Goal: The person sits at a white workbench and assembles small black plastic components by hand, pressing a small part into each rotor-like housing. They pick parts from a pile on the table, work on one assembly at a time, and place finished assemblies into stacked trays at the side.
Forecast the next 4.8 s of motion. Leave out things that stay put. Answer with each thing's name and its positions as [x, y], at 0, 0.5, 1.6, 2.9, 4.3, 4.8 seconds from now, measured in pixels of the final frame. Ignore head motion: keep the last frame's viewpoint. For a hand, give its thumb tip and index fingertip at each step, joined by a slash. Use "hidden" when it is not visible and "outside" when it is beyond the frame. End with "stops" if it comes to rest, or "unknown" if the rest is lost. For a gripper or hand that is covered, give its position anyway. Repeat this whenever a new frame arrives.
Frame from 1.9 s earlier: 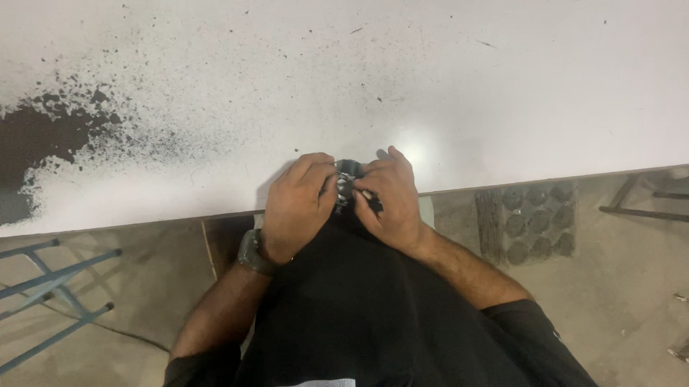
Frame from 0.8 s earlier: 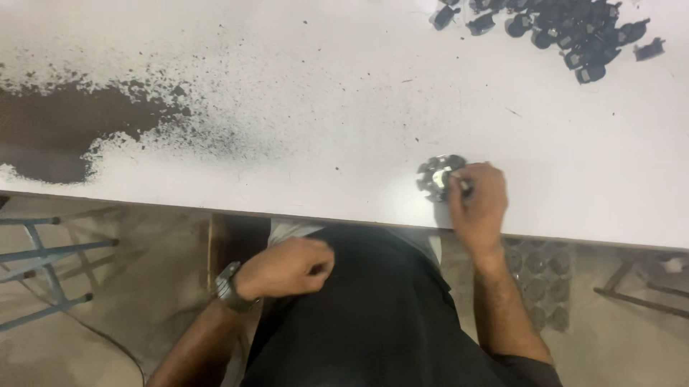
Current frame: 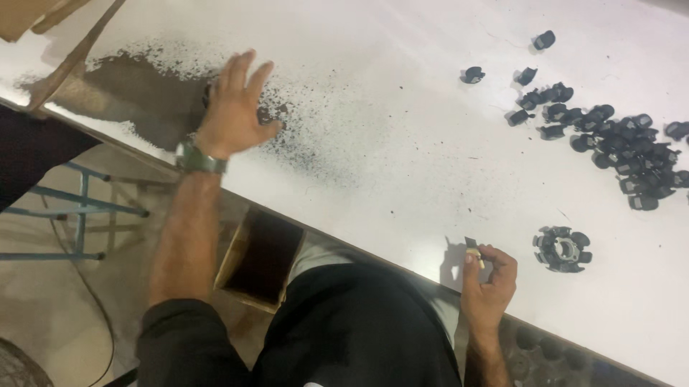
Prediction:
black stator ring with metal hub: [217, 97] [320, 203] [406, 239] [410, 240] [409, 245] [405, 244]
small blade with taped grip: [474, 252] [467, 260] hidden [427, 261] stops
left hand: [282, 129]/[271, 72] [331, 230]/[325, 182] [382, 252]/[387, 238] [409, 245]/[407, 241] [404, 239]/[405, 227] [396, 234]/[409, 221]
right hand: [472, 258]/[486, 251] [463, 267]/[478, 258] [425, 250]/[433, 240] [420, 258]/[429, 250] [422, 255]/[429, 250] [418, 253]/[426, 247]

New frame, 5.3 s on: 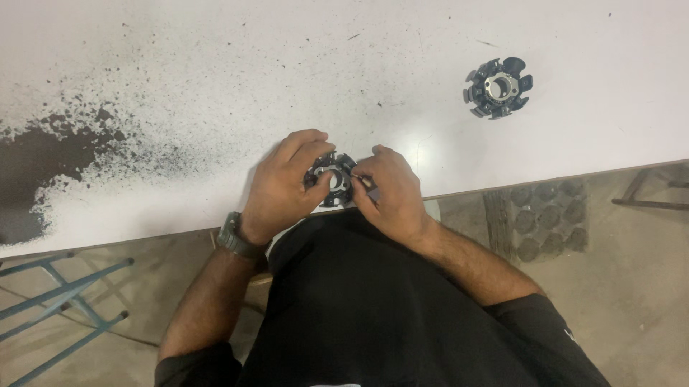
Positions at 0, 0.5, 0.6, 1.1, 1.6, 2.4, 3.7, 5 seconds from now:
black stator ring with metal hub: [334, 180] [336, 179] [338, 180] [338, 182] [339, 183] [341, 182] [451, 119] [451, 119]
black stator ring with metal hub: hidden [192, 35] [192, 35] [192, 35] [192, 35] [192, 35] [335, 180] [337, 179]
small blade with taped grip: [365, 181] [365, 177] [364, 179] [364, 186] [363, 193] [362, 193] [383, 163] [369, 193]
left hand: [327, 171]/[327, 153] [323, 176]/[324, 168] [326, 179]/[328, 169] [326, 183]/[326, 172] [324, 177]/[326, 165] [330, 187]/[328, 181] [353, 191]/[331, 174] [341, 185]/[338, 175]
right hand: [355, 180]/[358, 173] [356, 177]/[357, 168] [356, 176]/[357, 166] [354, 177]/[355, 166] [352, 191]/[355, 183] [352, 192]/[353, 184] [387, 167]/[393, 158] [360, 191]/[362, 181]

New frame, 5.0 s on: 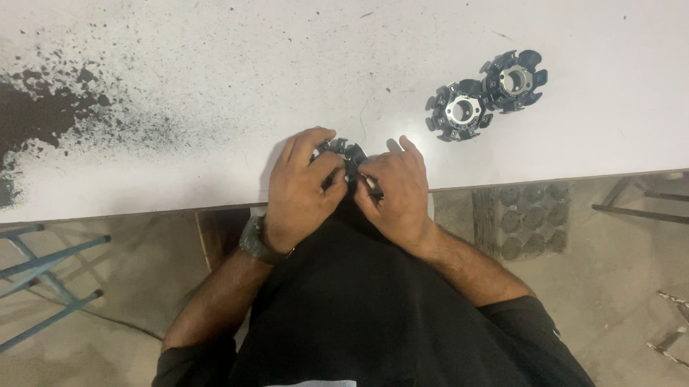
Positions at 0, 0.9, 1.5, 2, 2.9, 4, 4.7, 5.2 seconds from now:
black stator ring with metal hub: [340, 164] [343, 164] [346, 168] [343, 166] [345, 169] [421, 148] [660, 47] hidden
small blade with taped grip: [369, 182] [368, 176] [373, 166] [371, 168] [370, 176] [558, 125] [578, 156] [593, 143]
left hand: [340, 172]/[339, 161] [343, 163]/[340, 160] [340, 160]/[334, 142] [325, 158]/[330, 145] [330, 166]/[328, 160] [421, 167]/[416, 102] [614, 110]/outside [371, 187]/[376, 138]
right hand: [360, 179]/[363, 169] [365, 175]/[364, 166] [366, 166]/[368, 158] [362, 168]/[365, 156] [359, 175]/[361, 165] [551, 130]/[569, 128] [573, 159]/[598, 160] [586, 148]/[612, 147]

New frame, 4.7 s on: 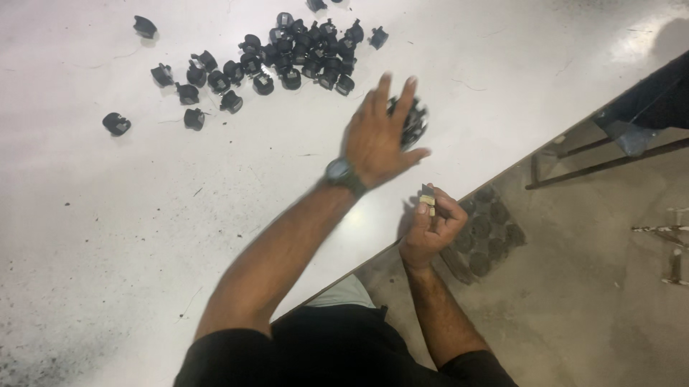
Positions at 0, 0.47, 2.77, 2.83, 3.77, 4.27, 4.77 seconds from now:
small blade with taped grip: [427, 199] [438, 180] hidden hidden hidden [277, 241] [249, 277]
small black plastic bobbin: hidden hidden hidden hidden outside [43, 316] [249, 294]
left hand: [430, 155]/[411, 78] [288, 305]/[270, 261] unknown
right hand: [426, 203]/[442, 196] [435, 186]/[452, 176] unknown

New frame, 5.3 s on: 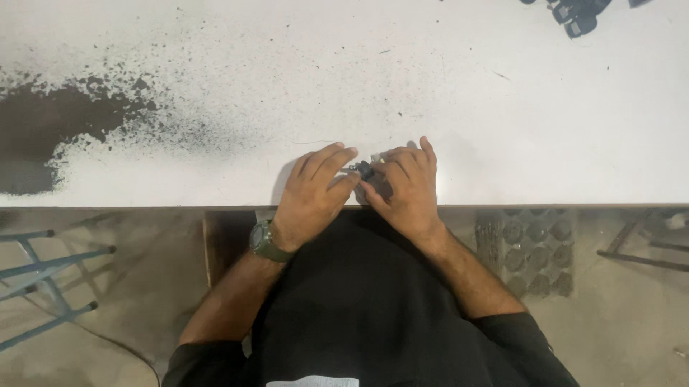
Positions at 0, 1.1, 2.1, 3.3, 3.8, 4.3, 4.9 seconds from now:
small blade with taped grip: [378, 160] [380, 174] [372, 200] [373, 156] [374, 165] [370, 167] [377, 206]
left hand: [350, 183]/[352, 176] [350, 186]/[347, 177] [352, 183]/[349, 179] [348, 184]/[343, 159] [337, 186]/[337, 180] [340, 182]/[339, 177] [352, 192]/[344, 190]
right hand: [365, 187]/[374, 167] [369, 190]/[374, 178] [366, 196]/[370, 188] [368, 188]/[376, 164] [357, 192]/[367, 175] [358, 199]/[365, 177] [371, 206]/[372, 193]

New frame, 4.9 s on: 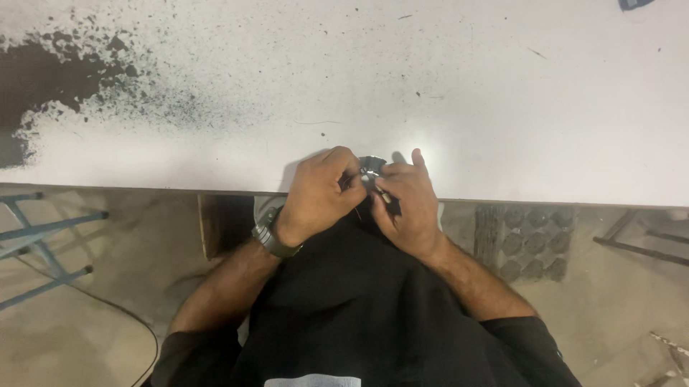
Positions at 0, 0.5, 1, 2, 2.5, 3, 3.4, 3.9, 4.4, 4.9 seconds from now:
small blade with taped grip: [383, 195] [422, 171] [456, 125] [382, 157] [391, 164] [369, 193] [369, 197] [368, 199] [371, 201] hidden
small black plastic bobbin: [371, 168] [404, 139] outside hidden hidden hidden hidden hidden hidden hidden
small black plastic bobbin: hidden hidden outside [363, 173] [357, 172] stops
left hand: [357, 178]/[349, 176] [372, 170]/[366, 167] outside [348, 176]/[353, 167] [345, 184]/[344, 178] [349, 185]/[351, 180] [340, 182]/[338, 183] [342, 182]/[341, 178] [345, 184]/[345, 181] [342, 183]/[341, 164]
right hand: [376, 193]/[379, 181] [416, 161]/[413, 150] [457, 140]/[454, 133] [365, 187]/[377, 169] [372, 189]/[377, 173] [365, 194]/[370, 187] [362, 195]/[365, 186] [363, 195]/[365, 188] [366, 195]/[367, 194] [377, 182]/[374, 172]

